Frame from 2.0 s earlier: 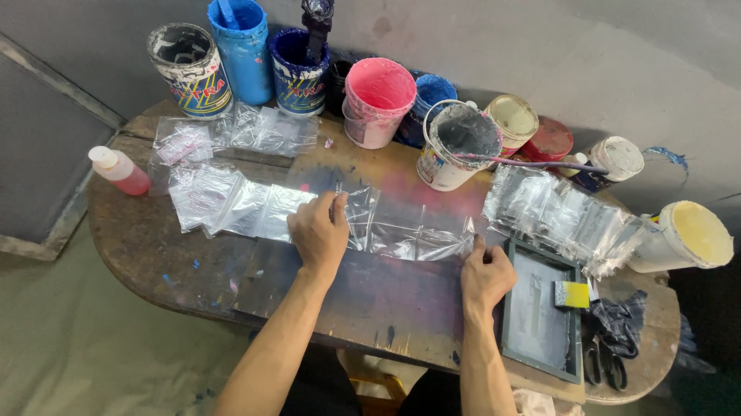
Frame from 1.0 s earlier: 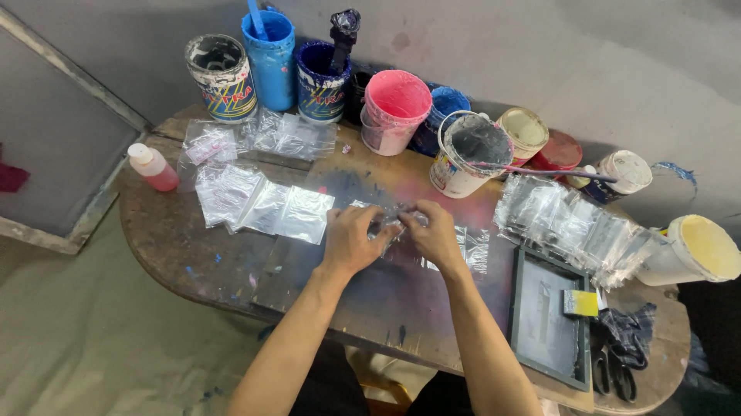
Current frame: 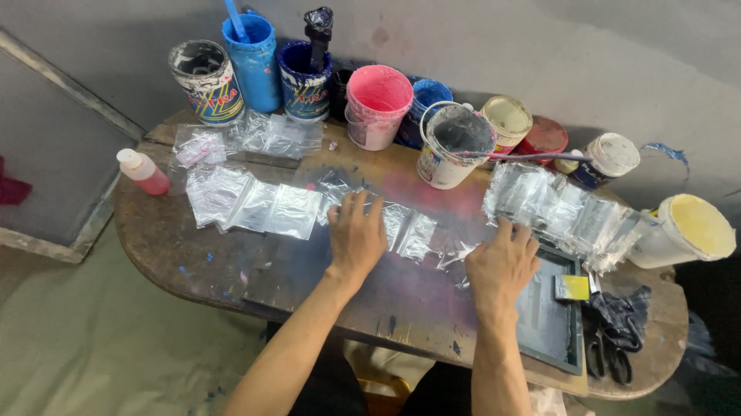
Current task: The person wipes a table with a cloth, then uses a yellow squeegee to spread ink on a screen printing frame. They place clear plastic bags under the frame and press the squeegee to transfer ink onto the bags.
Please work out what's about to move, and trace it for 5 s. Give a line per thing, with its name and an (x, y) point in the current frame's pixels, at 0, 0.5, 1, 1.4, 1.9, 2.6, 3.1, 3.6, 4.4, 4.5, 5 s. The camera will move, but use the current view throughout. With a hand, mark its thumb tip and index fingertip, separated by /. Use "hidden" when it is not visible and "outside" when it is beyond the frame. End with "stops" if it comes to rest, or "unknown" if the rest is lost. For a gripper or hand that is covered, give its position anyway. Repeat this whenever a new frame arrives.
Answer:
strip of clear plastic bags: (431, 240) (443, 249) (446, 243) (444, 243) (441, 252) (446, 240) (407, 238) (411, 234) (427, 238) (428, 239) (434, 225)
short strip of clear plastic bags: (344, 199) (339, 203) (343, 199) (311, 197) (281, 207) (274, 211) stops
left hand: (376, 217)/(380, 201) (383, 222)/(377, 223) (368, 221)/(371, 219) (339, 209)/(339, 192) (285, 214)/(256, 194) (420, 246)/(425, 233) (364, 243)/(363, 224) (394, 247)/(391, 225) (399, 257)/(391, 229) (399, 257)/(391, 229) (463, 269)/(449, 249)
right hand: (485, 249)/(501, 223) (419, 247)/(426, 234) (432, 244)/(441, 241) (431, 248)/(443, 242) (310, 236)/(296, 216) (422, 266)/(438, 249) (423, 273)/(441, 255) (429, 266)/(438, 243) (436, 275)/(456, 250) (436, 274)/(457, 250) (541, 301)/(547, 294)

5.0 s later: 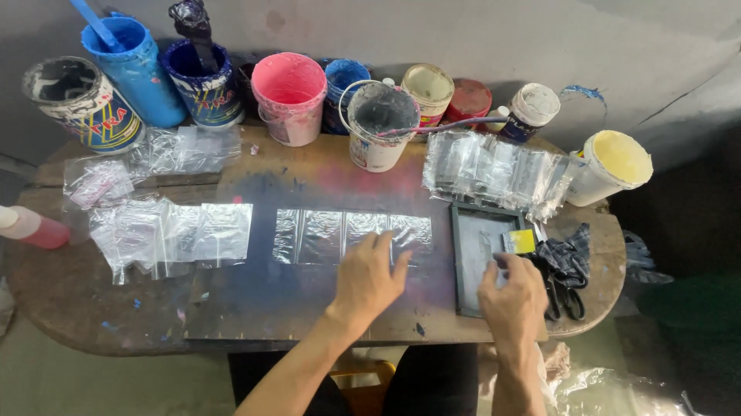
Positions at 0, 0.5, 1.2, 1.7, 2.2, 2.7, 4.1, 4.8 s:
dark screen printing frame: (490, 261) (487, 261) (416, 235) stops
yellow squeegee: (519, 242) (519, 242) (445, 215) (442, 211) (441, 212) (443, 212) (414, 215) (417, 251)
left hand: (410, 252)/(394, 235) (454, 270)/(446, 266) (381, 246)/(374, 233) (379, 242)/(372, 229) (379, 244)/(372, 228) (380, 244)/(382, 219) stops
right hand: (491, 265)/(496, 256) (524, 292)/(527, 287) (453, 268)/(459, 263) (451, 264)/(456, 258) (449, 263)/(457, 256) (451, 216)/(468, 216) (418, 219)/(417, 216) (420, 257)/(418, 259)

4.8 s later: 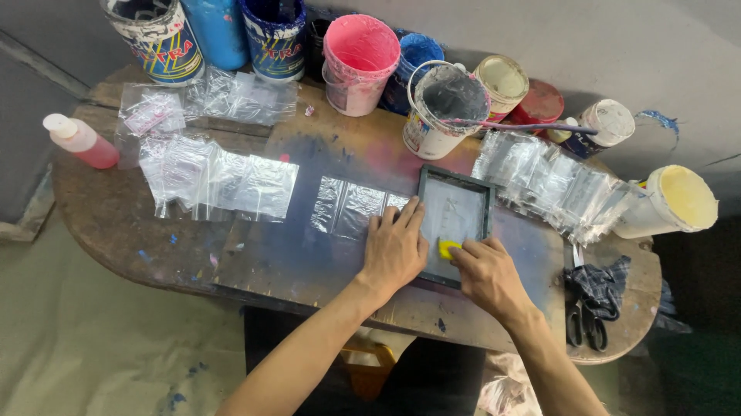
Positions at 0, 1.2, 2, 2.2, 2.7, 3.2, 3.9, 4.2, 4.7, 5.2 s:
yellow squeegee: (449, 248) (446, 246) (455, 260) (454, 265) (452, 240) (459, 251) (455, 263) (463, 240) (452, 191) (446, 248)
right hand: (453, 256)/(450, 257) (454, 252)/(445, 252) (464, 266)/(453, 267) (467, 272)/(454, 274) (463, 246)/(453, 249) (474, 258)/(465, 257) (468, 271)/(453, 272) (477, 248)/(472, 247) (461, 192)/(460, 194) (458, 248)/(453, 252)

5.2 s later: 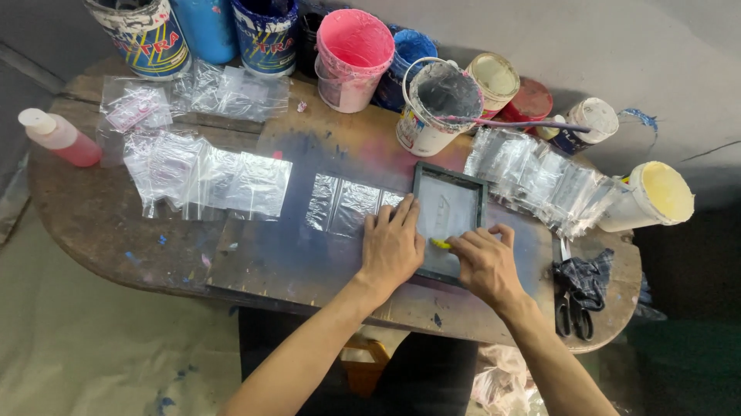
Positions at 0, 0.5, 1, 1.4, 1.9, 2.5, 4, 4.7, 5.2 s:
yellow squeegee: (441, 244) (458, 223) (453, 198) (452, 260) (449, 189) (438, 258) (458, 213) (446, 257) (481, 236)
right hand: (453, 243)/(448, 248) (471, 226)/(469, 222) (463, 198)/(460, 198) (462, 262)/(459, 259) (456, 188)/(456, 186) (450, 259)/(445, 261) (466, 214)/(464, 213) (456, 259)/(453, 259) (486, 239)/(487, 235)

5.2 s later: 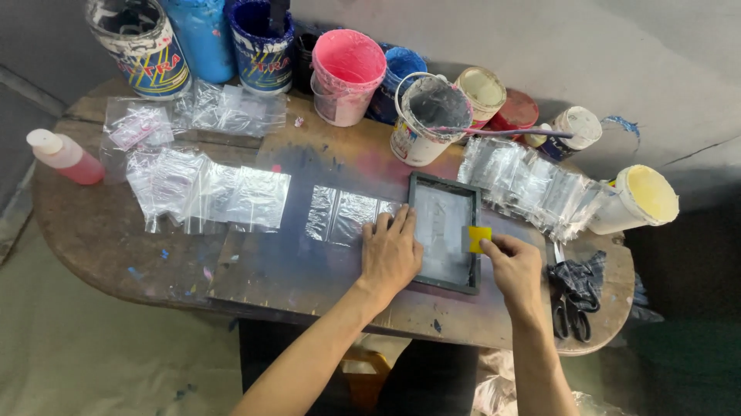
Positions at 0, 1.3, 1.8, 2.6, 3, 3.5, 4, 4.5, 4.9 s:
dark screen printing frame: (442, 232) (444, 232) (451, 231) (378, 231) (380, 231) (397, 226) stops
yellow squeegee: (476, 239) (476, 246) (483, 248) (413, 245) (416, 244) (429, 238) stops
left hand: (411, 240)/(414, 212) (390, 233)/(397, 215) (391, 233)/(399, 216) (348, 221)/(335, 210) (347, 218)/(339, 207) (364, 212)/(357, 202) stops
right hand: (481, 241)/(482, 238) (475, 268)/(484, 249) (480, 267)/(491, 250) (410, 267)/(422, 251) (472, 253)/(471, 240) (458, 254)/(458, 232) stops

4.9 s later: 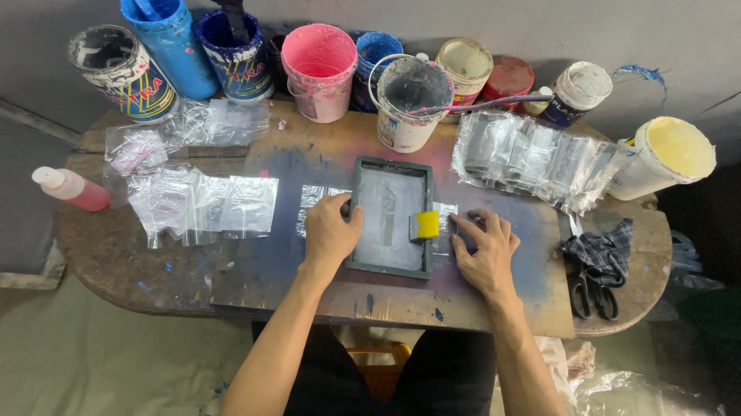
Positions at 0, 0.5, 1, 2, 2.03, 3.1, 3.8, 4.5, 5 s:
yellow squeegee: (424, 225) (424, 225) (423, 225) (418, 224) (416, 222) (392, 188) (385, 222) (383, 232) (389, 200)
right hand: (455, 239)/(452, 217) (454, 239)/(452, 217) (455, 239)/(453, 217) (421, 222)/(433, 228) (420, 219)/(432, 224) (395, 192)/(393, 184) (393, 222)/(391, 221) (390, 234)/(386, 236) (397, 202)/(393, 202)

